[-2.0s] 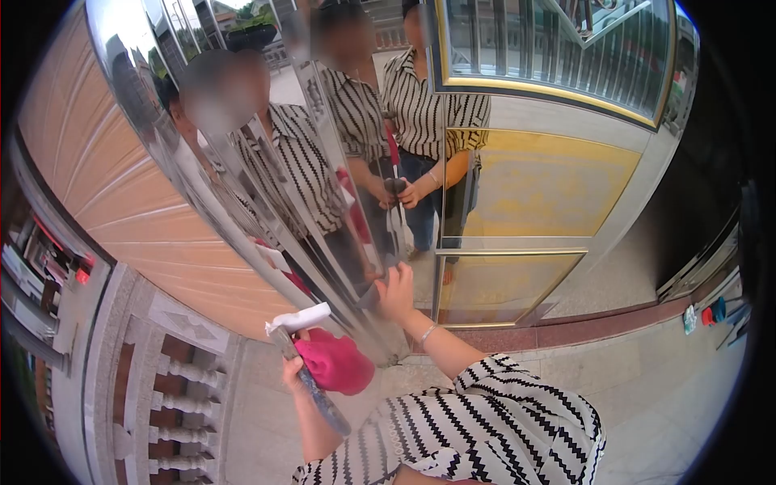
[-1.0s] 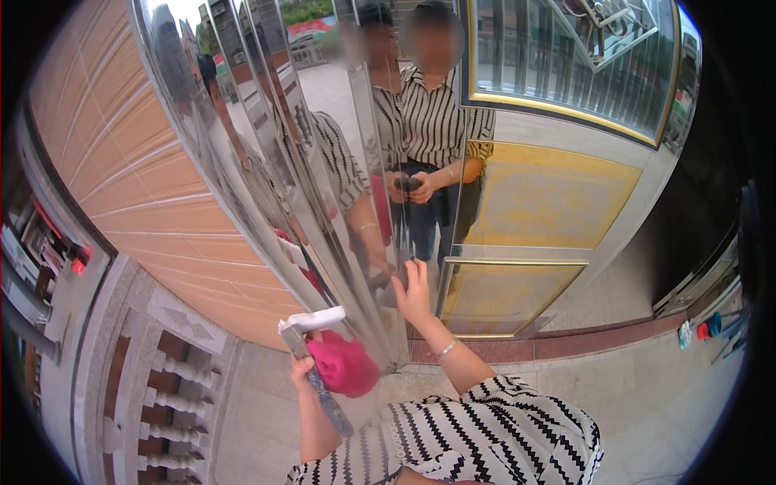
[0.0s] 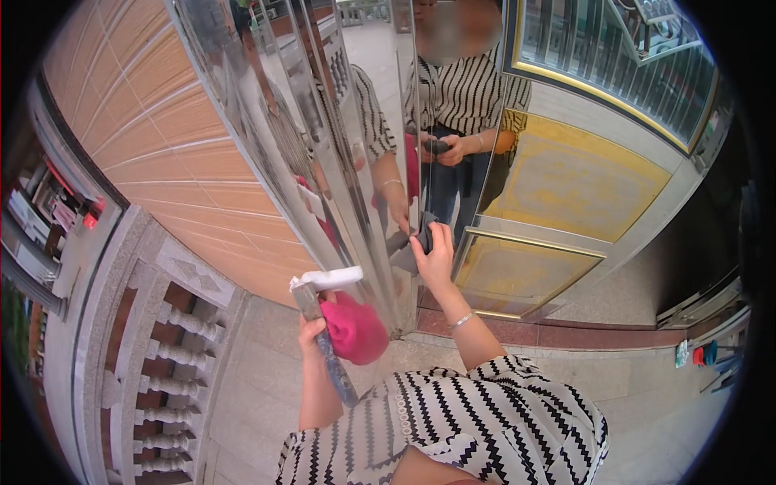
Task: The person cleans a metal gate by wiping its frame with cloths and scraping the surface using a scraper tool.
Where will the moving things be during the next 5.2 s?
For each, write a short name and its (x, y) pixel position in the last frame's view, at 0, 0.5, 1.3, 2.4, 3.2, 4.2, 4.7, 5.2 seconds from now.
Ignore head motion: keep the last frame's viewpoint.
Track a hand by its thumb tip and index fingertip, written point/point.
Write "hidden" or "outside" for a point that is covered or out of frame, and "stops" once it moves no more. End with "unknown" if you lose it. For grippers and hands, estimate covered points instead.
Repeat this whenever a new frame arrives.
dark gray cloth: (421, 239) (421, 239) (428, 233) (432, 226) (426, 228) (421, 293) (391, 135) (365, 81)
metal scraper with blue handle: (325, 344) (325, 344) (365, 286) (361, 312) (345, 346) (341, 345) (345, 338) (346, 342)
pink spray bottle with white nozzle: (352, 324) (352, 323) (395, 315) (399, 308) (374, 326) (363, 327) (371, 324) (376, 327)
crumpled white tissue: (296, 283) (299, 282) hidden hidden (321, 289) (316, 287) (325, 280) (327, 282)
left hand: (321, 320)/(321, 290) (322, 318)/(323, 290) (399, 284)/(410, 259) (364, 297)/(377, 269) (346, 326)/(348, 298) (341, 325)/(343, 301) (347, 319)/(352, 297) (347, 316)/(355, 293)
right hand: (415, 239)/(428, 224) (415, 238)/(429, 224) (422, 239)/(436, 224) (431, 234)/(443, 217) (424, 241)/(428, 228) (413, 275)/(398, 266) (388, 162)/(379, 144) (376, 120)/(363, 96)

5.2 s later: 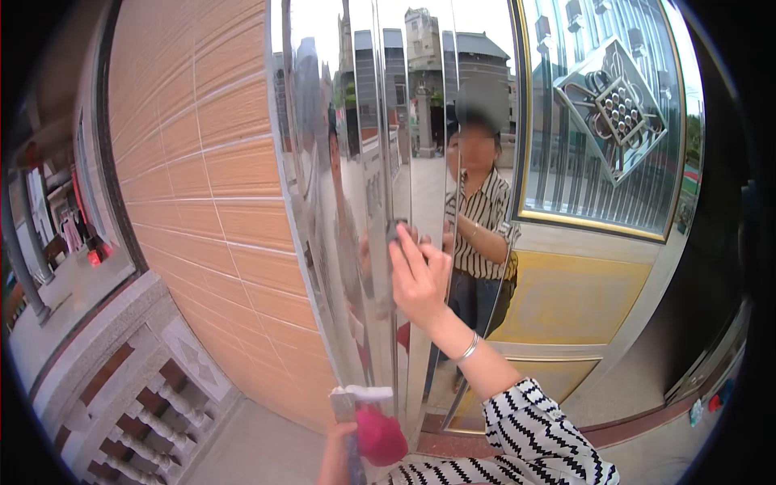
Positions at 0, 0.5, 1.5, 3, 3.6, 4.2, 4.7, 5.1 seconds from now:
dark gray cloth: (396, 232) (352, 114) (315, 27) outside outside (276, 117) (387, 449) outside
metal scraper with blue handle: (350, 443) (341, 424) (320, 420) (294, 408) (287, 425) (280, 444) outside outside
pink spray bottle with white nozzle: (380, 432) (367, 424) (344, 422) (314, 405) (300, 386) (305, 444) outside outside
crumpled white tissue: (338, 390) hidden hidden hidden hidden hidden outside outside
left hand: (355, 420)/(362, 403) (343, 420)/(354, 413) (324, 420)/(338, 413) (304, 406)/(317, 396) (294, 391)/(307, 380) (282, 439)/(292, 420) outside outside
right hand: (400, 264)/(394, 244) (360, 99)/(359, 69) (308, 12)/outside outside outside (270, 116)/(282, 113) (383, 440)/(390, 441) outside

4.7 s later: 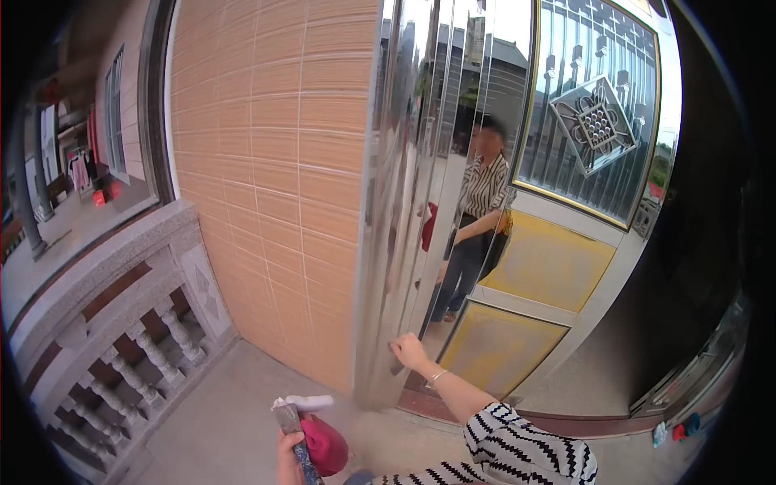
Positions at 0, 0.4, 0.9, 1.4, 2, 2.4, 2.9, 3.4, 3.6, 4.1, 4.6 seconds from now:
dark gray cloth: (413, 313) (423, 436) (316, 412) (330, 389) (369, 301) (374, 299) (367, 276) (365, 304) (358, 282) (355, 260) (365, 249)
metal scraper with blue handle: (298, 447) (313, 455) (248, 424) (258, 396) (297, 369) (285, 353) (273, 333) (271, 330) (256, 328) (242, 327) (246, 317)
pink spray bottle with white nozzle: (321, 441) (335, 446) (269, 423) (279, 400) (320, 367) (302, 343) (288, 326) (283, 323) (270, 321) (255, 320) (263, 313)
crumpled white tissue: (280, 403) (307, 402) (261, 378) (277, 358) (305, 330) (291, 317) (284, 300) (283, 297) (267, 296) (249, 297) (256, 290)
left hand: (300, 432)/(295, 410) (317, 437)/(324, 419) (256, 412)/(273, 399) (268, 386)/(283, 377) (304, 357)/(311, 342) (292, 340)/(299, 328) (282, 319)/(292, 309) (276, 316)/(288, 310) (263, 314)/(274, 306) (248, 315)/(256, 308) (253, 307)/(262, 302)
right hand: (392, 345)/(397, 349) (418, 425)/(416, 431) (304, 387)/(295, 378) (321, 369)/(322, 366) (364, 312)/(364, 307) (370, 314)/(366, 306) (366, 286)/(363, 276) (364, 312)/(362, 306) (357, 281)/(356, 273) (351, 272)/(354, 270) (368, 250)/(364, 239)

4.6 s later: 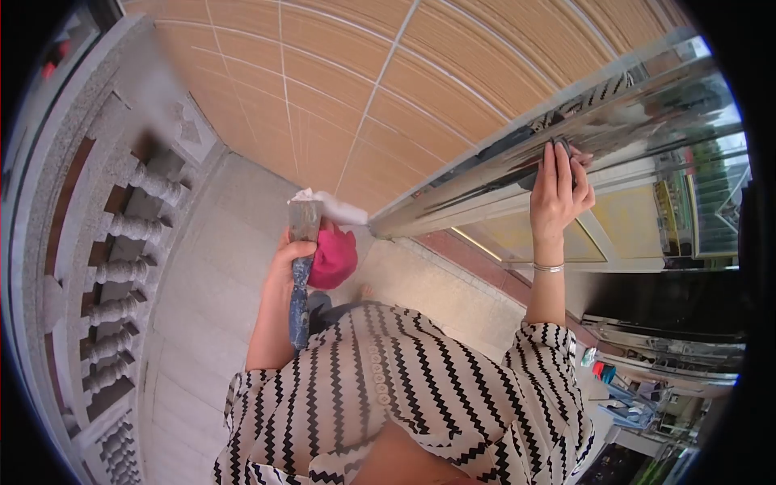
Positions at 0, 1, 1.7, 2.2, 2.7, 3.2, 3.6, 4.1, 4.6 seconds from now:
dark gray cloth: (543, 164) (544, 208) (445, 218) (435, 244) (425, 251) (415, 258) (407, 265) stops
metal scraper with blue handle: (301, 267) (359, 230) (366, 223) (371, 211) (421, 224) (441, 227) stops
pink spray bottle with white nozzle: (332, 252) (391, 244) (398, 239) (394, 234) (432, 229) (430, 232) (415, 215) (428, 206) (442, 208)
crumpled white tissue: (304, 195) (415, 172) (416, 172) (416, 171) (431, 184) (428, 190) (422, 187) (435, 166) (450, 171)
left hand: (313, 247)/(320, 216) (393, 207)/(404, 196) (389, 202)/(407, 195) (401, 200)/(403, 189) (436, 209)/(434, 184) (437, 202)/(430, 190) (432, 198)/(425, 185) (442, 180)/(438, 165) (457, 185)/(455, 167)
right hand: (545, 166)/(550, 147) (522, 201)/(557, 213) (454, 216)/(463, 218) (450, 216)/(442, 222) (402, 245)/(431, 237) (413, 249)/(451, 230) (424, 244)/(451, 225) stops

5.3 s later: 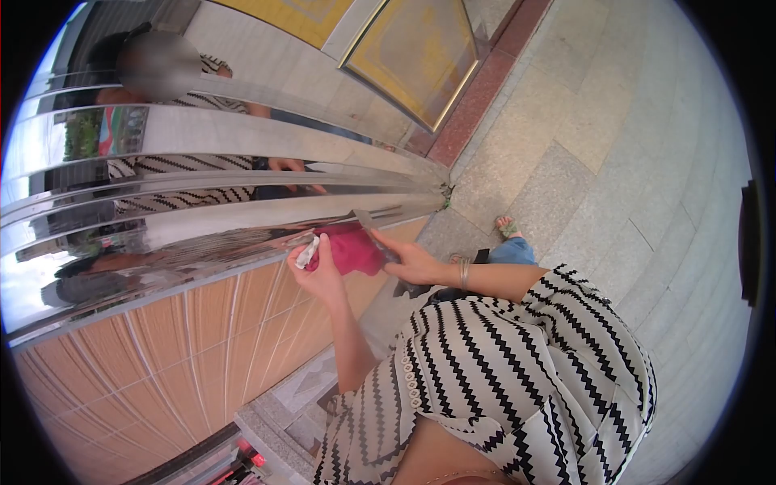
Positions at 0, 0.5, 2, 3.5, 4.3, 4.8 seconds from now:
dark gray cloth: (411, 289) (417, 284) (393, 300) (375, 307) stops
metal scraper with blue handle: (377, 239) (382, 241) (354, 242) (323, 244) stops
pink spray bottle with white nozzle: (350, 249) (351, 248) (368, 248) (344, 247) stops
crumpled white tissue: (308, 252) (307, 251) (326, 243) (290, 253) stops
left hand: (321, 236)/(308, 246) (320, 234)/(308, 244) (341, 234)/(329, 235) (305, 236)/(294, 240) stops
right hand: (389, 267)/(375, 228) (399, 265)/(378, 230) (368, 277)/(354, 233) (346, 282)/(321, 240) stops

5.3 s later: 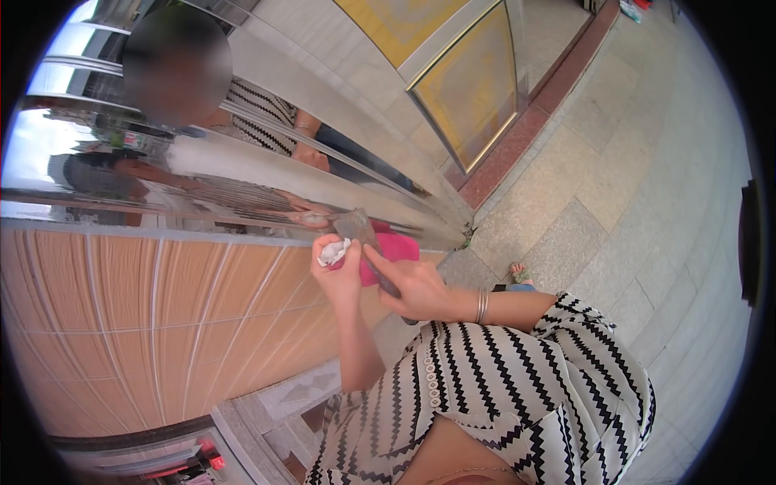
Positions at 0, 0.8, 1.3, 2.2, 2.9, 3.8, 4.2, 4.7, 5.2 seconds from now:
dark gray cloth: (410, 320) (408, 321) (410, 319) hidden (418, 321) (411, 319) (405, 317) (405, 316) (339, 204)
metal scraper with blue handle: (370, 250) (374, 252) (372, 248) (379, 254) (378, 252) (376, 250) (373, 251) (373, 246) (356, 302)
pink spray bottle with white nozzle: (393, 250) (393, 251) (394, 248) (398, 252) (397, 252) (396, 249) (393, 249) (394, 246) (367, 279)
crumpled white tissue: (333, 252) (341, 250) (338, 249) (345, 256) (344, 252) (340, 248) (341, 246) (339, 244) (311, 296)
left hand: (353, 240)/(340, 240) (359, 236)/(344, 238) (356, 236)/(342, 237) (366, 242)/(350, 242) (364, 239)/(350, 240) (359, 235)/(346, 237) (358, 232)/(346, 236) (357, 232)/(345, 234) (335, 286)/(313, 285)
right hand: (385, 292)/(371, 246) (387, 290)/(373, 245) (388, 288)/(374, 243) (397, 294)/(380, 248) (393, 293)/(378, 246) (388, 290)/(373, 243) (386, 289)/(372, 243) (383, 285)/(373, 241) (341, 207)/(339, 181)

